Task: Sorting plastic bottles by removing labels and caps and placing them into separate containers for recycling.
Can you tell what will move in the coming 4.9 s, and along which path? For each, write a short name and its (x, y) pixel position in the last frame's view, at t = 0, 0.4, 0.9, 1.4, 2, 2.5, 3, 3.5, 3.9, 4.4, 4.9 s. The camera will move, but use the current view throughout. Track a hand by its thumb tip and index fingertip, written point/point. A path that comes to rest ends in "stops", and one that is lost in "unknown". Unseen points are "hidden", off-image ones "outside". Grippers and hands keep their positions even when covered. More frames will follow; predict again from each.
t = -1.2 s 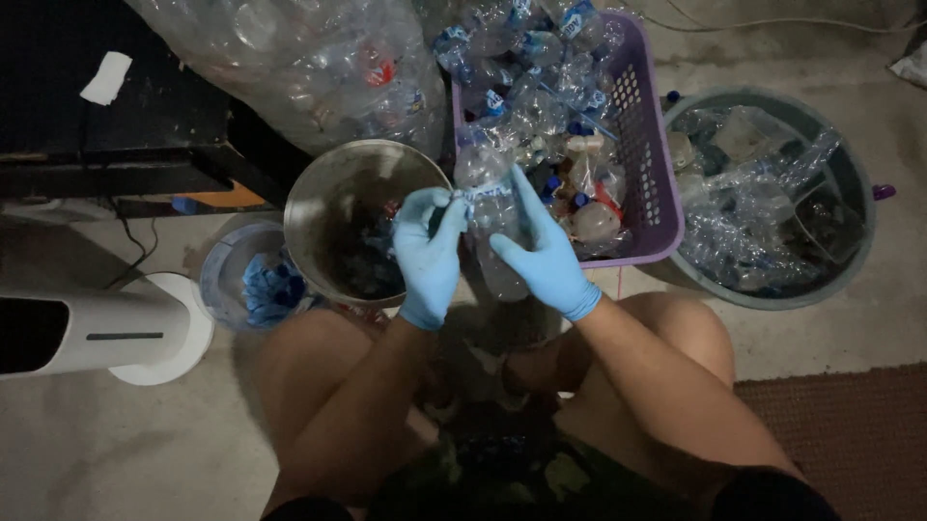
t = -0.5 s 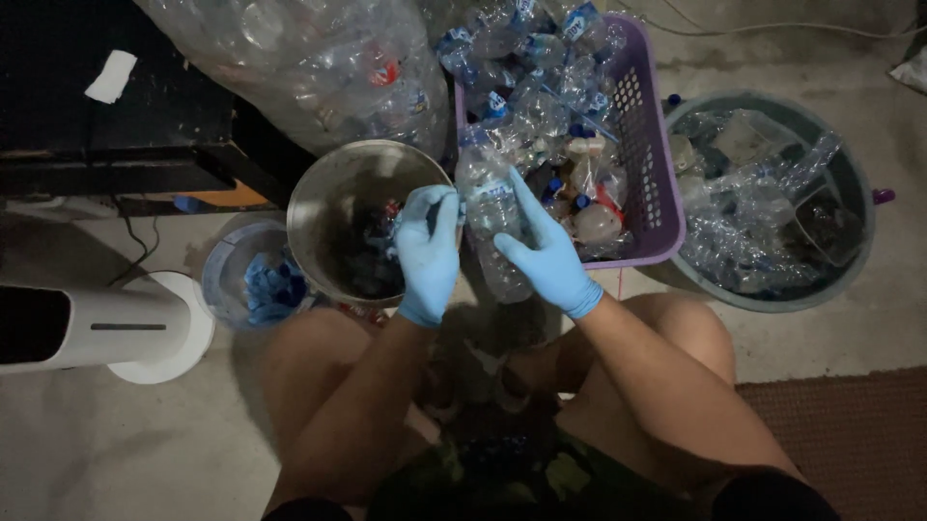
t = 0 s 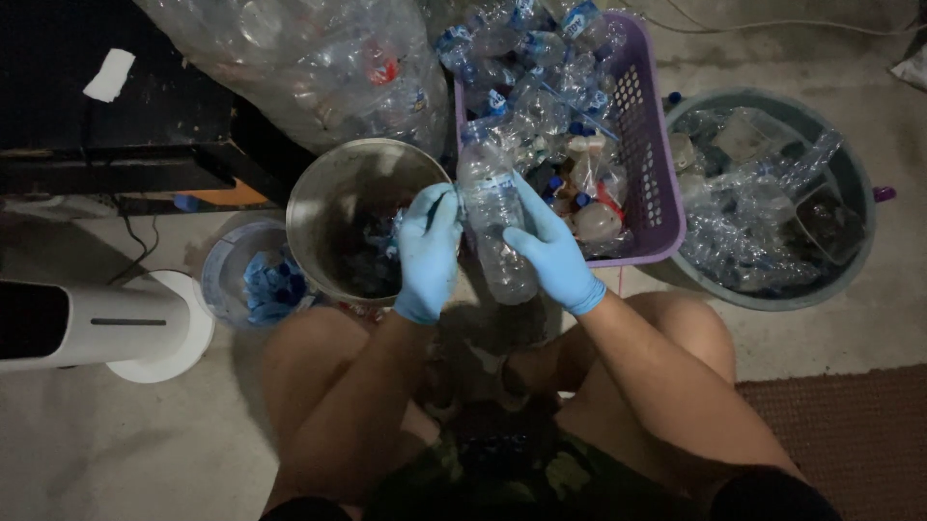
clear plastic bottle: (494, 217) (493, 211) (488, 206) (496, 208) (498, 207) (496, 208) (497, 210) (510, 191) (500, 199) (503, 219) (517, 206)
blue and white bottle label: (485, 185) (485, 187) (477, 190) (463, 202) (467, 203) (459, 202) (464, 200) (470, 211) (464, 208) (455, 206) (405, 201)
left hand: (456, 191)/(451, 189) (455, 190)/(447, 185) (453, 195)/(444, 186) (459, 197)/(450, 189) (460, 195)/(455, 188) (455, 195)/(449, 186) (469, 202)/(461, 199) (458, 211)/(474, 207) (475, 206)/(466, 194) (448, 198)/(455, 194) (403, 207)/(401, 205)
right hand: (504, 230)/(510, 172) (512, 223)/(514, 168) (478, 244)/(513, 169) (502, 237)/(518, 170) (486, 235)/(514, 169) (504, 230)/(517, 172) (523, 216)/(518, 166) (496, 223)/(535, 154) (491, 228)/(528, 159) (510, 228)/(514, 174) (519, 211)/(510, 174)

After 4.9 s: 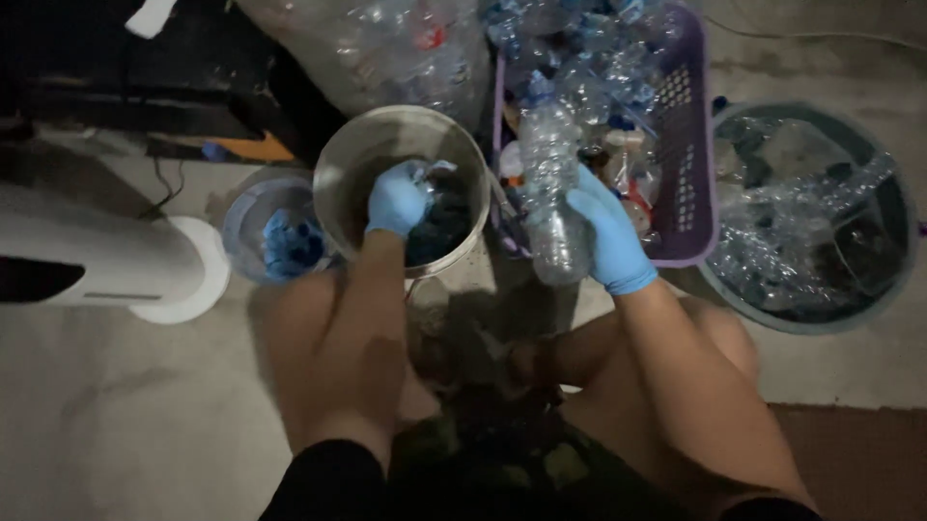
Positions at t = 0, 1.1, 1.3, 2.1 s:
clear plastic bottle: (552, 185) (493, 222) (494, 219) (490, 202)
left hand: (429, 178)/(427, 175) (479, 158)/(497, 155) (495, 163)/(481, 172) (519, 189)/(497, 180)
right hand: (554, 190)/(548, 151) (528, 245)/(476, 256) (514, 250)/(492, 247) (477, 249)/(486, 241)

